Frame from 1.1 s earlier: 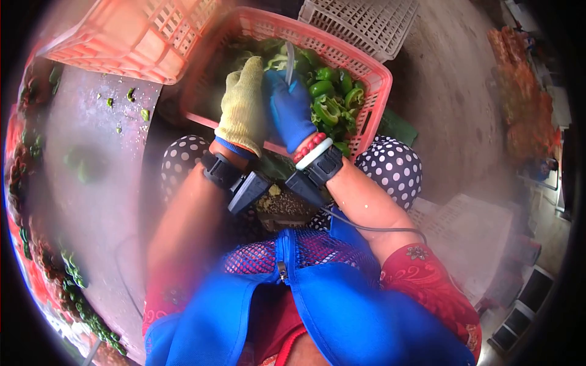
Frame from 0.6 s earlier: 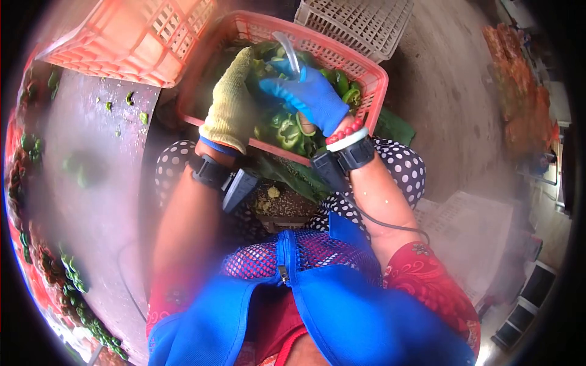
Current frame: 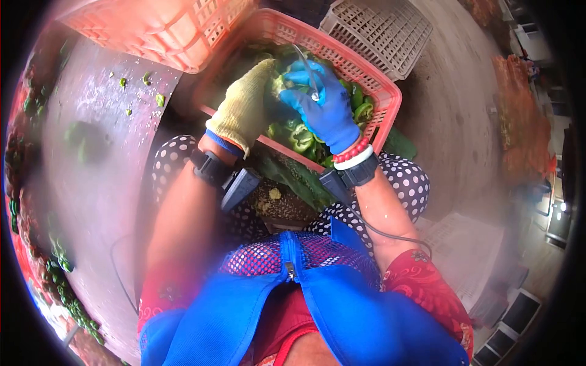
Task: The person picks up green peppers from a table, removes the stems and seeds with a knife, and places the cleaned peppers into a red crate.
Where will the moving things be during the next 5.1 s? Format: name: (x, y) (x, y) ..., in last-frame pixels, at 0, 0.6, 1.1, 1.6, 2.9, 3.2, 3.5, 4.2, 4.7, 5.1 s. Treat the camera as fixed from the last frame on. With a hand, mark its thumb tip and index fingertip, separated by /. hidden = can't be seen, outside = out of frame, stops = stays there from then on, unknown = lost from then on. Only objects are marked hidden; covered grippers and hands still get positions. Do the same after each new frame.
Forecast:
curved knife with wooden handle: (314, 91) (318, 88) (323, 111) (288, 100) (333, 102) (338, 104) (337, 92) (379, 91) (330, 89) (301, 85)
green bell pepper: (278, 85) (258, 94) hidden hidden hidden hidden hidden hidden hidden hidden
green bell pepper: (90, 149) (90, 149) (80, 158) (93, 134) (319, 79) (319, 91) (309, 94) (377, 65) (311, 77) (314, 75)
left hand: (277, 76)/(275, 75) (248, 54)/(273, 66) (81, 166)/(81, 169) (98, 134)/(104, 126) (325, 110)/(316, 81) (319, 106)/(324, 89) (297, 93)/(317, 77) (273, 60)/(277, 51) (307, 79)/(314, 78) (298, 104)/(301, 87)
right hand: (283, 92)/(293, 76) (290, 77)/(288, 72) (326, 75)/(310, 76) (269, 99)/(260, 86) (346, 63)/(322, 74) (346, 68)/(316, 75) (334, 69)/(318, 66) (400, 66)/(382, 67) (315, 73)/(304, 81) (296, 87)/(303, 80)

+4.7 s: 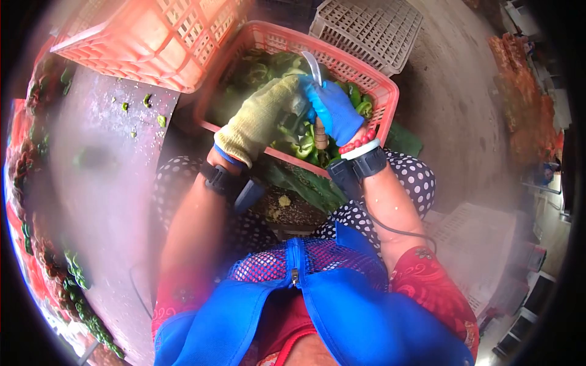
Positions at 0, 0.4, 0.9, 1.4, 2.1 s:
curved knife with wooden handle: (319, 93) (290, 93) (328, 107) (322, 92) (307, 121)
left hand: (293, 87)/(302, 84) (289, 112)/(290, 95) (294, 96)/(296, 70) (305, 96)/(307, 120) (174, 140)/(183, 144)
right hand: (302, 80)/(293, 89) (285, 95)/(291, 88) (328, 73)/(315, 86) (309, 77)/(300, 95) (301, 68)/(287, 83)

